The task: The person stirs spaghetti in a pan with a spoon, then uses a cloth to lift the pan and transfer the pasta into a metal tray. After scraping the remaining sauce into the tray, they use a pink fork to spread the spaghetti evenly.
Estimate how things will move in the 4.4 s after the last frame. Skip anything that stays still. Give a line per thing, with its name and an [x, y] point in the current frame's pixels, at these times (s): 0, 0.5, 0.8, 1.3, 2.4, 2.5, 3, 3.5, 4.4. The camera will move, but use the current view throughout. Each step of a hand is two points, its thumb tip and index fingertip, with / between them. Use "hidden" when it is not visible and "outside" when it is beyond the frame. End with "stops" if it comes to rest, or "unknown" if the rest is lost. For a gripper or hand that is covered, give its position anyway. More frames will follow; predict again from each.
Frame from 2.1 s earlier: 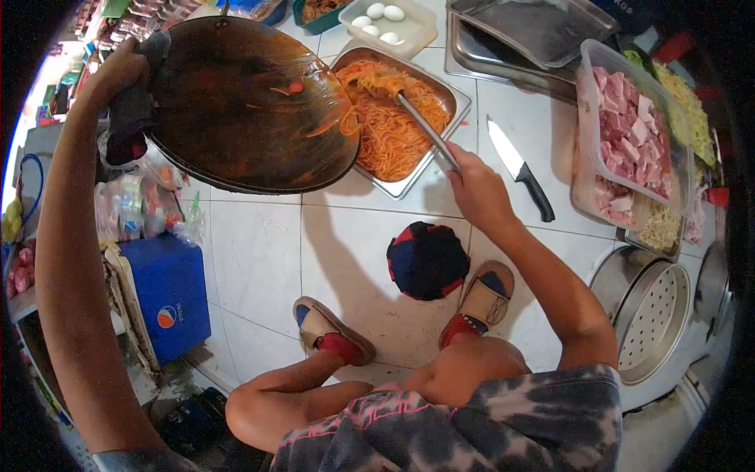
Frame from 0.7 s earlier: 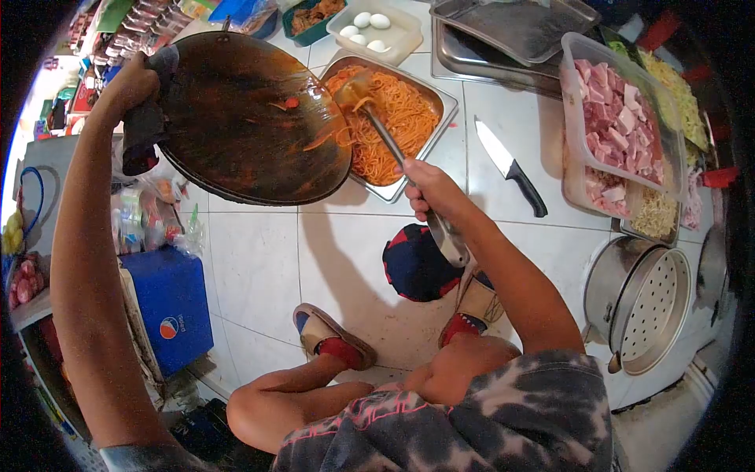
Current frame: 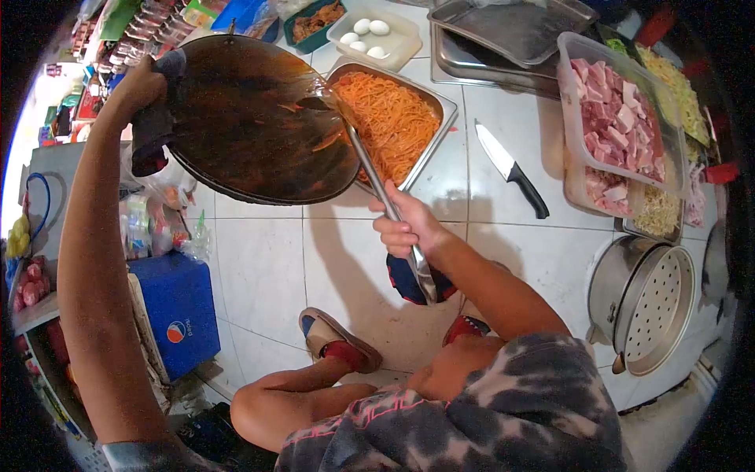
large dark wok: [260, 119] [255, 122] [249, 120] [252, 109] [250, 119] [251, 119] [269, 121] [274, 124] [284, 115]
long metal serving spoon: [375, 181] [343, 203] [325, 212] [352, 208] [390, 172] [362, 211] [289, 165] [336, 147] [291, 111]
gray and purple cloth: [152, 123] [148, 126] [148, 123] [147, 109] [143, 119] [144, 119] [159, 121] [162, 130] [174, 131]
left hand: [154, 87]/[153, 70] [150, 79]/[149, 63] [151, 77]/[152, 53] [157, 61]/[165, 25] [148, 72]/[159, 41] [151, 71]/[161, 41] [164, 74]/[168, 52] [165, 80]/[165, 60] [175, 72]/[175, 50]
right hand: [391, 183]/[379, 208] [382, 222]/[390, 233] [378, 234]/[385, 249] [401, 224]/[411, 223] [430, 190]/[439, 197] [421, 212]/[426, 216] [326, 177]/[337, 193] [349, 157]/[358, 184] [297, 113]/[306, 143]

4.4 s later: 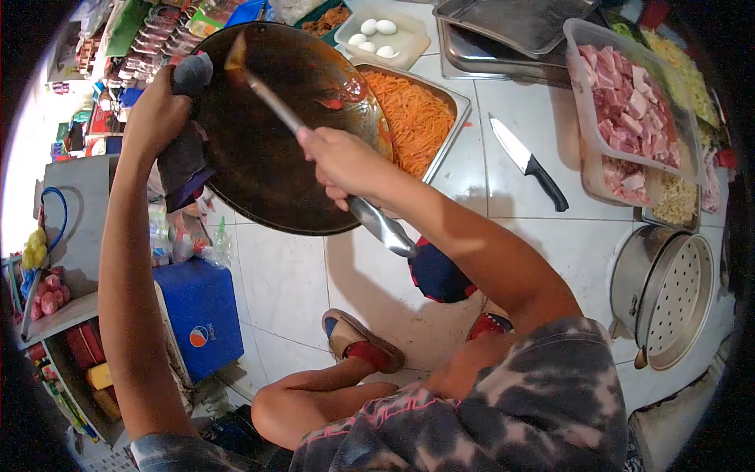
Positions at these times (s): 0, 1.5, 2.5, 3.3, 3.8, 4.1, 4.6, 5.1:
large dark wok: [291, 127] [286, 132] [282, 134] [273, 144] [273, 152] [283, 149] [283, 153] [279, 163]
long metal serving spoon: [297, 126] [277, 169] [355, 193] [402, 195] [426, 177] [367, 199] [418, 158] [392, 173]
gray and purple cloth: [184, 151] [166, 158] [166, 151] [151, 164] [158, 168] [165, 165] [167, 166] [161, 181]
left hand: [178, 95]/[176, 71] [171, 99]/[165, 68] [166, 94]/[159, 60] [152, 110]/[160, 65] [157, 118]/[166, 76] [164, 117]/[173, 75] [163, 121]/[171, 79] [157, 130]/[167, 89]
right hand: [303, 128]/[315, 156] [296, 186]/[312, 202] [359, 206]/[372, 218] [436, 210]/[441, 207] [453, 195]/[462, 192] [408, 215]/[413, 210] [438, 178]/[447, 178] [418, 188]/[426, 186]

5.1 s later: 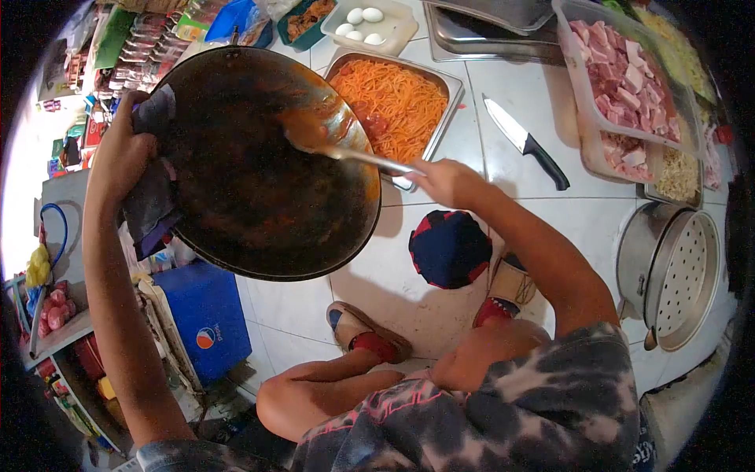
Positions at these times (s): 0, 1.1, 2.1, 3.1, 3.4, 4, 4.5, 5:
large dark wok: [267, 162] [269, 164] [279, 154] [256, 133] [277, 133] [259, 138] [256, 144] [258, 149]
long metal serving spoon: [383, 163] [373, 178] [367, 133] [375, 176] [318, 202] [363, 221] [390, 192] [415, 172]
gray and purple cloth: [151, 191] [156, 196] [163, 180] [146, 158] [158, 155] [152, 162] [144, 166] [147, 170]
left hand: [142, 142]/[148, 101] [150, 152]/[149, 108] [150, 137]/[156, 95] [141, 106]/[141, 65] [154, 105]/[155, 67] [145, 113]/[144, 78] [144, 114]/[146, 74] [147, 121]/[151, 79]
right hand: [410, 176]/[419, 173] [403, 187]/[415, 183] [375, 156]/[379, 154] [420, 204]/[402, 175] [360, 239]/[337, 199] [419, 233]/[396, 213] [426, 202]/[412, 189] [444, 179]/[431, 167]

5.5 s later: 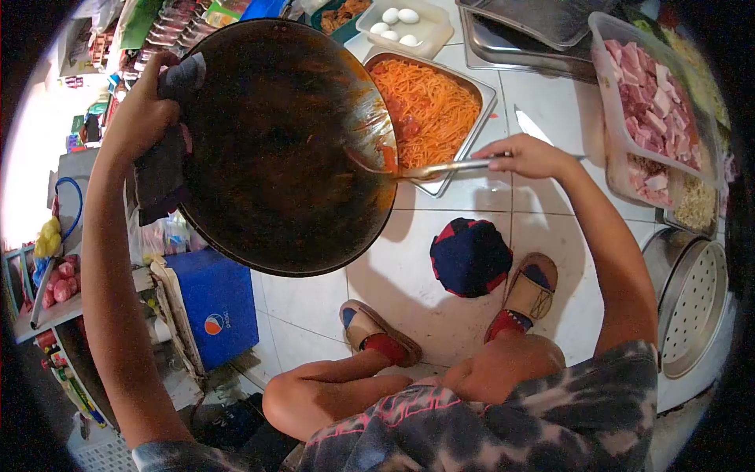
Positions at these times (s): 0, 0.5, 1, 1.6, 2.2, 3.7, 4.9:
large dark wok: [287, 146] [290, 147] [295, 144] [303, 127] [313, 131] [299, 164] [269, 221]
long metal serving spoon: [460, 165] [459, 123] [446, 143] [414, 152] [396, 143] [435, 157] [406, 152]
gray and purple cloth: [163, 159] [168, 167] [181, 165] [188, 141] [194, 148] [185, 191] [262, 278]
left hand: [166, 110]/[176, 62] [168, 126]/[169, 86] [177, 126]/[176, 89] [179, 103]/[186, 69] [181, 102]/[188, 65] [180, 154]/[181, 114] [244, 268]/[232, 262]
right hand: [492, 168]/[477, 157] [488, 132]/[480, 117] [474, 160]/[468, 148] [431, 162]/[426, 152] [411, 155]/[409, 144] [464, 178]/[460, 161] [451, 179]/[453, 159]

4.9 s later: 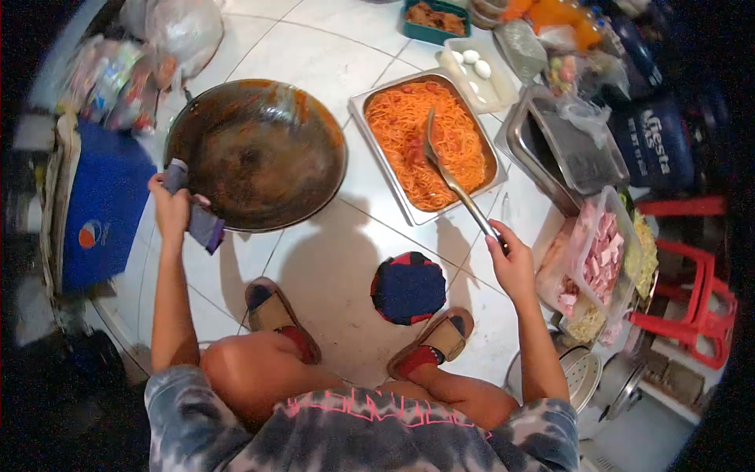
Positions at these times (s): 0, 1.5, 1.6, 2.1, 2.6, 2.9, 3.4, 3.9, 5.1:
long metal serving spoon: [460, 192] [327, 151] [330, 143] [285, 143] [290, 174] [309, 154] [279, 141] [288, 170] [311, 185]
gray and purple cloth: [199, 216] [216, 247] [218, 245] [215, 231] [213, 231] [210, 228] [211, 233] [211, 230] [202, 223]
left hand: [185, 192]/[169, 174] [205, 243]/[213, 235] [206, 237]/[216, 230] [210, 221]/[203, 204] [205, 224]/[199, 201] [203, 220]/[201, 201] [201, 219]/[207, 215] [197, 216]/[207, 218] [182, 210]/[199, 201]
right hand: [490, 240]/[493, 224] [341, 171]/[351, 166] [341, 163]/[351, 152] [297, 160]/[299, 151] [326, 169]/[308, 163] [336, 155]/[327, 147] [290, 150]/[293, 143] [311, 170]/[302, 161] [344, 185]/[331, 174]

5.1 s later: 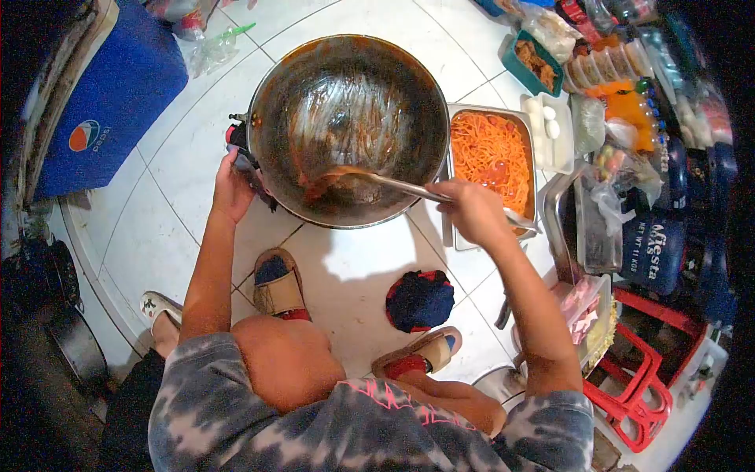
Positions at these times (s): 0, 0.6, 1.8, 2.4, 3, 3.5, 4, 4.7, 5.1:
long metal serving spoon: [410, 189] [441, 131] [388, 176] [350, 131] [343, 141] [389, 170] [371, 130] [401, 182] [426, 215]
gray and purple cloth: [251, 171] [258, 177] [261, 178] [258, 160] [260, 159] [255, 166] [252, 162] [252, 161] [270, 170]
left hand: [232, 148]/[255, 144] [234, 147]/[267, 141] [253, 153]/[259, 142] [262, 155]/[249, 136] [263, 153]/[252, 134] [244, 148]/[247, 133] [244, 142]/[247, 127] [238, 155]/[264, 145] [257, 145]/[284, 146]
right hand: [446, 206]/[436, 188] [455, 156]/[453, 144] [374, 183]/[389, 170] [337, 139]/[355, 124] [347, 168]/[352, 136] [418, 193]/[396, 165] [386, 154]/[377, 125] [423, 212]/[415, 183] [446, 246]/[443, 222]

